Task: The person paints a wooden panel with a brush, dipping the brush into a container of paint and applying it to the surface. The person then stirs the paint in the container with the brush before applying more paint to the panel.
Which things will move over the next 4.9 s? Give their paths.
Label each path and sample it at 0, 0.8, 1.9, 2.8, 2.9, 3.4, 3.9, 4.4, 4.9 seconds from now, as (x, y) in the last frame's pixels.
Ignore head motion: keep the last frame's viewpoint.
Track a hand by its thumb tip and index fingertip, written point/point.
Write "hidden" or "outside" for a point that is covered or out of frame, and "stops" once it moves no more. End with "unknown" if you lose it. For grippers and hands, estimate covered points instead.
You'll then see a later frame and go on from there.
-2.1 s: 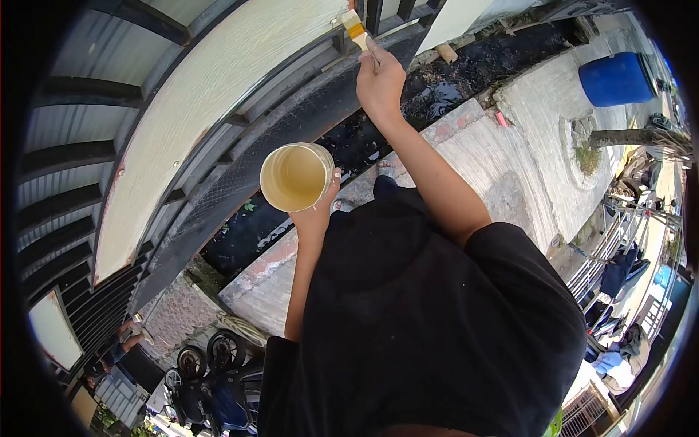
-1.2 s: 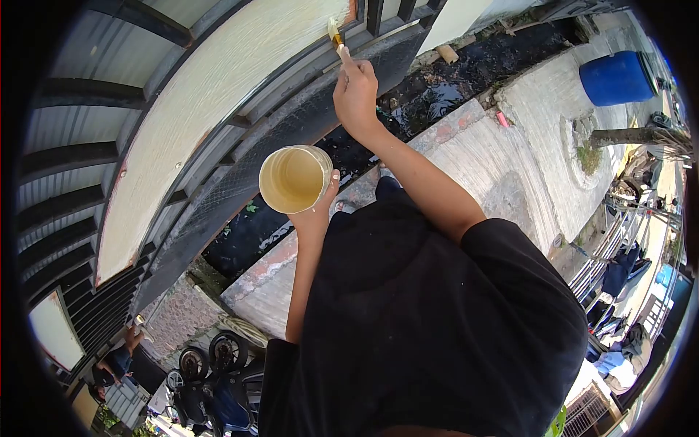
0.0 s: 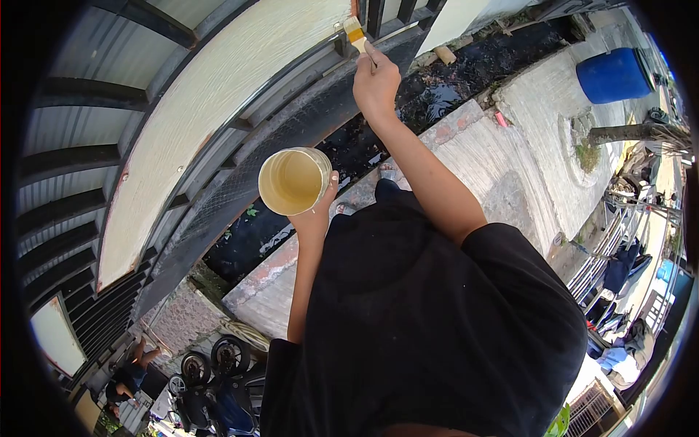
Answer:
wooden paintbrush with red tip: (359, 43) (367, 40) (356, 28) (357, 36) (361, 28) (359, 70) (344, 67) (326, 83) (381, 60)
cream plastic paint cup: (295, 182) (298, 182) (300, 184) (299, 186) (299, 187) (299, 187) (304, 189) (304, 194) (293, 198)
left hand: (336, 175)/(307, 164) (338, 175)/(309, 163) (341, 177)/(314, 166) (334, 179)/(310, 169) (335, 180)/(310, 170) (334, 181)/(312, 171) (340, 179)/(311, 168) (340, 184)/(313, 176) (328, 184)/(305, 181)
right hand: (364, 56)/(367, 47) (374, 63)/(368, 42) (358, 56)/(360, 29) (363, 61)/(363, 36) (366, 59)/(367, 31) (361, 76)/(369, 74) (351, 69)/(352, 61) (329, 84)/(328, 77) (341, 69)/(369, 81)

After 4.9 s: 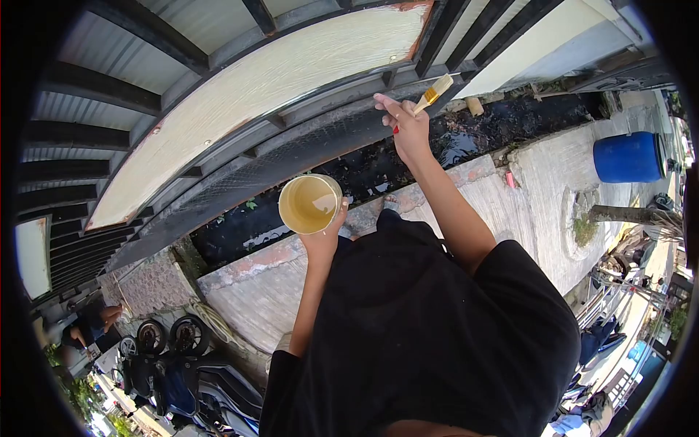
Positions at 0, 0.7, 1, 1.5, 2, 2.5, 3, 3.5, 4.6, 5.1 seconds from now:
wooden paintbrush with red tip: (424, 103) (387, 109) (383, 104) (377, 104) (369, 128) (344, 134) (305, 146) (254, 136) (256, 134) (224, 147)
cream plastic paint cup: (310, 204) (319, 203) (315, 206) (308, 207) (300, 207) (262, 215) (258, 201) (236, 223) (243, 223) (234, 228)
left hand: (346, 201)/(325, 192) (351, 202)/(324, 189) (349, 205)/(324, 192) (340, 202)/(320, 193) (333, 201)/(312, 193) (293, 210)/(274, 205) (280, 214)/(253, 194) (258, 230)/(244, 216) (265, 232)/(241, 216) (257, 235)/(233, 220)
right hand: (386, 100)/(408, 118) (384, 99)/(385, 99) (385, 100)/(381, 95) (378, 101)/(378, 98) (361, 118)/(365, 120) (333, 142)/(342, 140) (309, 156)/(312, 156) (258, 144)/(264, 145) (262, 142)/(264, 134) (236, 150)/(225, 143)

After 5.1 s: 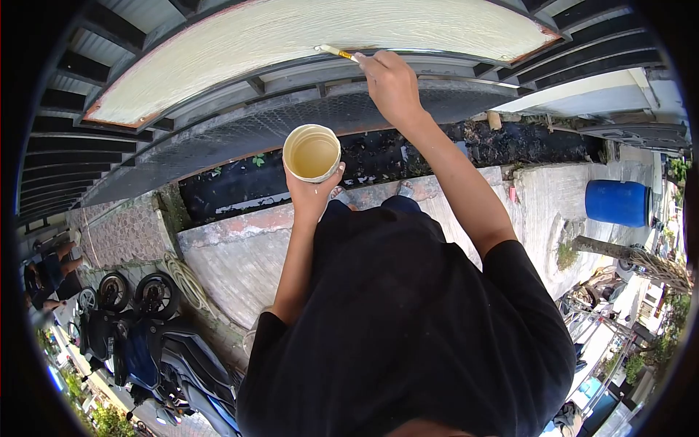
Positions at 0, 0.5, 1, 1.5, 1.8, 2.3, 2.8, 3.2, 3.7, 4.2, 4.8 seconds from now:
wooden paintbrush with red tip: (351, 57) (353, 61) (443, 76) (504, 113) (529, 140) (514, 136) (507, 144) (504, 152) (505, 152) (534, 133) (534, 130)
cream plastic paint cup: (311, 154) (310, 151) (322, 147) (381, 124) (420, 129) (450, 137) (458, 146) (460, 149) (462, 150) (472, 139) (481, 136)
left hand: (342, 168)/(311, 146) (341, 164)/(308, 143) (347, 162)/(314, 137) (394, 145)/(361, 103) (430, 144)/(403, 96) (458, 145)/(442, 101) (468, 153)/(453, 108) (469, 156)/(456, 112) (471, 158)/(461, 112) (475, 163)/(460, 116) (487, 165)/(469, 122)
right hand: (363, 66)/(357, 53) (361, 72)/(358, 60) (449, 82)/(454, 74) (520, 128)/(520, 120) (544, 152)/(554, 149) (520, 144)/(526, 132) (512, 149)/(523, 133) (511, 157)/(520, 139) (511, 157)/(522, 136) (542, 133)/(545, 127) (536, 141)/(543, 129)

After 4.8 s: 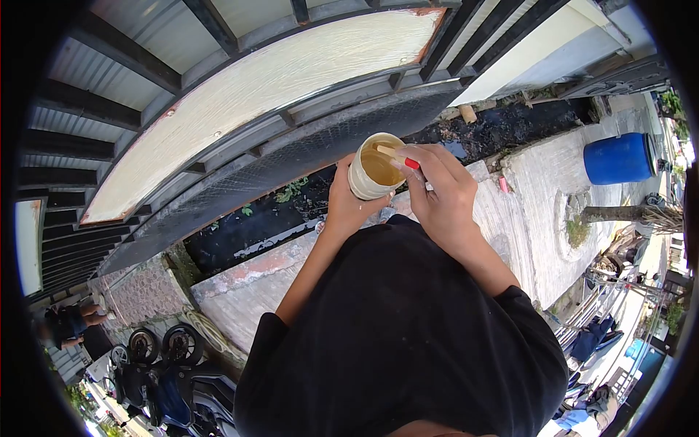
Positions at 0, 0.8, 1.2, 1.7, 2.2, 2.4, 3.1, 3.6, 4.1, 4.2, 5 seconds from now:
wooden paintbrush with red tip: (393, 155) (392, 154) (403, 149) (437, 136) (469, 66) (460, 50) (454, 38) (451, 40) (446, 37) (438, 37) (439, 40)
cream plastic paint cup: (378, 166) (375, 162) (377, 160) (383, 158) (373, 161) (365, 163) (359, 165) (351, 166) stops
left hand: (392, 195)/(363, 155) (386, 193)/(358, 154) (384, 190)/(354, 153) (392, 186)/(363, 150) (397, 186)/(367, 154) (389, 184)/(373, 162) (388, 186)/(373, 167) (380, 188)/(364, 167) stops
right hand: (405, 165)/(401, 150) (403, 162)/(405, 149) (421, 146)/(428, 137) (455, 132)/(447, 130) (468, 76)/(472, 72) (454, 62)/(464, 57) (442, 49)/(455, 42) (438, 50)/(450, 43) (434, 47)/(446, 40) (428, 51)/(438, 43) (431, 55)/(441, 48)

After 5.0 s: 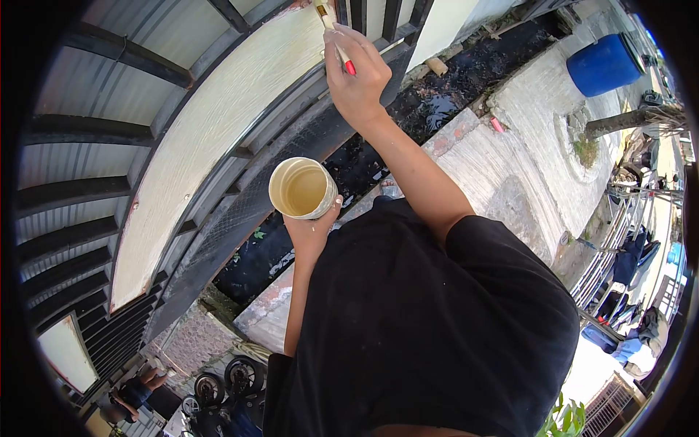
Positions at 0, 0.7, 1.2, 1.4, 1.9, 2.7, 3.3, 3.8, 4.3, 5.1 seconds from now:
wooden paintbrush with red tip: (329, 24) (341, 17) (336, 20) (339, 19) (336, 16) (334, 32) (340, 22) (341, 17) (335, 27) (339, 39)

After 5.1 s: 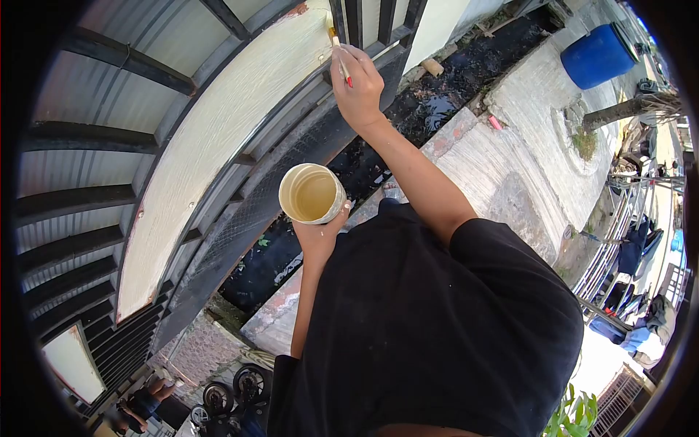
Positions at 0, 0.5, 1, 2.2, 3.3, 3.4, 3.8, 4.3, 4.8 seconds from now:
wooden paintbrush with red tip: (336, 44) (339, 58) (341, 54) (351, 67) (348, 69) (348, 68) (345, 64) (342, 63) (335, 58)
cream plastic paint cup: (312, 194) (311, 194) (307, 194) (305, 195) (302, 197) stops
right hand: (336, 59)/(339, 48) (336, 71)/(340, 60) (337, 68)/(341, 58) (356, 69)/(361, 69) (350, 75)/(355, 68) (349, 77)/(353, 67) (344, 72)/(346, 64) (338, 65)/(342, 58) (337, 62)/(342, 57)

